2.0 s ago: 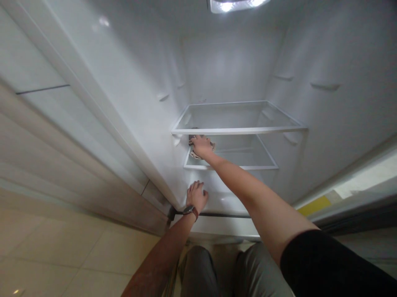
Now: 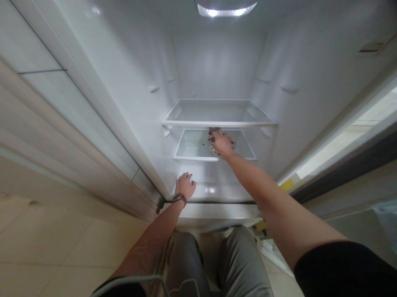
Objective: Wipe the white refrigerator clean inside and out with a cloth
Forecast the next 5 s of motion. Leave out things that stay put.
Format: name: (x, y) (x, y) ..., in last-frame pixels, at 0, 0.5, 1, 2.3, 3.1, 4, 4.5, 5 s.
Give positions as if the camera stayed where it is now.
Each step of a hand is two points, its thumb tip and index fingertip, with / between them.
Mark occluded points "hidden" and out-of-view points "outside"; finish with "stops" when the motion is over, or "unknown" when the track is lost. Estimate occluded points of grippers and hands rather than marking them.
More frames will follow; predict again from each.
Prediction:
gray-brown patterned cloth: (217, 140) (241, 139) (241, 140) (238, 143) (206, 143) (236, 143) (230, 142) (185, 147)
right hand: (215, 141)/(214, 136) (236, 139)/(236, 135) (236, 139)/(236, 136) (232, 146)/(232, 142) (199, 148)/(200, 144) (230, 144)/(230, 140) (223, 146)/(223, 142) (182, 158)/(180, 153)

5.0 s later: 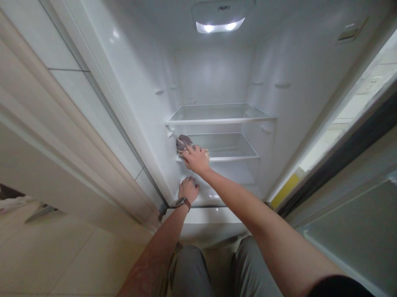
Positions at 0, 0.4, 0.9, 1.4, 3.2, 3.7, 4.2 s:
gray-brown patterned cloth: (188, 148) (206, 172) (223, 165) (196, 157) (193, 148) (195, 149) (196, 150)
right hand: (185, 159)/(183, 155) (211, 179)/(208, 178) (216, 169)/(215, 165) (196, 162)/(193, 161) (188, 152)/(187, 148) unknown

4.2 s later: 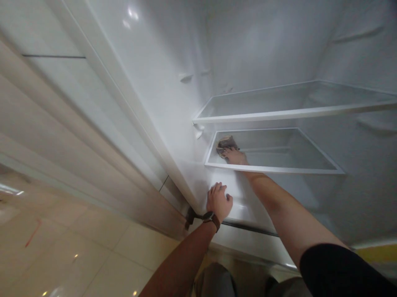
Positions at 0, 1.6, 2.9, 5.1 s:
gray-brown patterned cloth: (228, 149) hidden (233, 155) (271, 168)

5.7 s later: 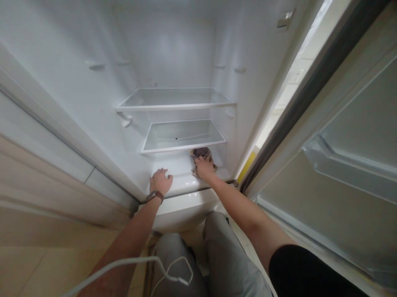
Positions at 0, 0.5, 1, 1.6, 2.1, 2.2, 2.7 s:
gray-brown patterned cloth: (203, 160) (204, 163) (182, 166) (215, 163) (198, 163) (190, 162) (175, 156)
right hand: (198, 167)/(197, 162) (198, 171)/(196, 170) (175, 175)/(175, 173) (210, 171)/(209, 166) (194, 171)/(190, 169) (187, 170)/(183, 168) (169, 168)/(168, 165)

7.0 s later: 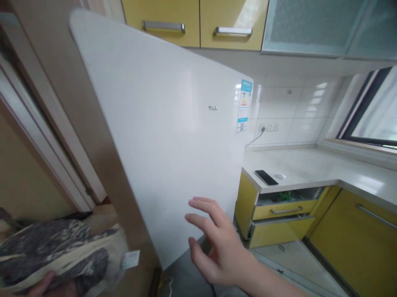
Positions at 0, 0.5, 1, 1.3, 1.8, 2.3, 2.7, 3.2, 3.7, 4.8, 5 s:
gray-brown patterned cloth: hidden (88, 250) (134, 244) (178, 235) (209, 233) (202, 230) (197, 224) (212, 236) (207, 220) (207, 214) (219, 203)
white upper refrigerator door: (180, 140) (194, 144) stops
right hand: (196, 240)/(184, 220) (232, 240)/(225, 230) (233, 276)/(228, 260) (219, 264)/(212, 251) (218, 235)/(216, 229) (223, 232)/(215, 221) (211, 236)/(210, 225) (210, 211)/(214, 204) (220, 207)/(225, 199) (210, 216)/(218, 195) (217, 200)/(229, 186)

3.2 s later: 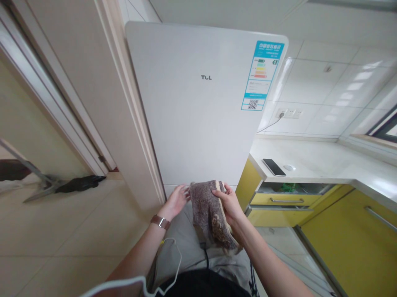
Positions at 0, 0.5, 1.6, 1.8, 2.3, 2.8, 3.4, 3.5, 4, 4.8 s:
gray-brown patterned cloth: (212, 214) (208, 199) (208, 194) (221, 185) (267, 115) (233, 75) (219, 53) (241, 46) (254, 96) (200, 52)
left hand: (188, 184)/(187, 187) (201, 199)/(200, 183) (218, 176)/(215, 176) (235, 170)/(234, 162) (170, 56)/(170, 36) (160, 44)/(157, 22) (162, 41)/(158, 25) (164, 42)/(158, 26) (169, 47)/(157, 27) (202, 49)/(197, 25)
right hand: (212, 192)/(216, 185) (222, 189)/(227, 182) (211, 196)/(221, 177) (220, 182)/(234, 170) (258, 121)/(282, 106) (218, 93)/(217, 67) (211, 75)/(202, 45) (229, 70)/(226, 38) (247, 111)/(240, 95) (192, 71)/(185, 46)

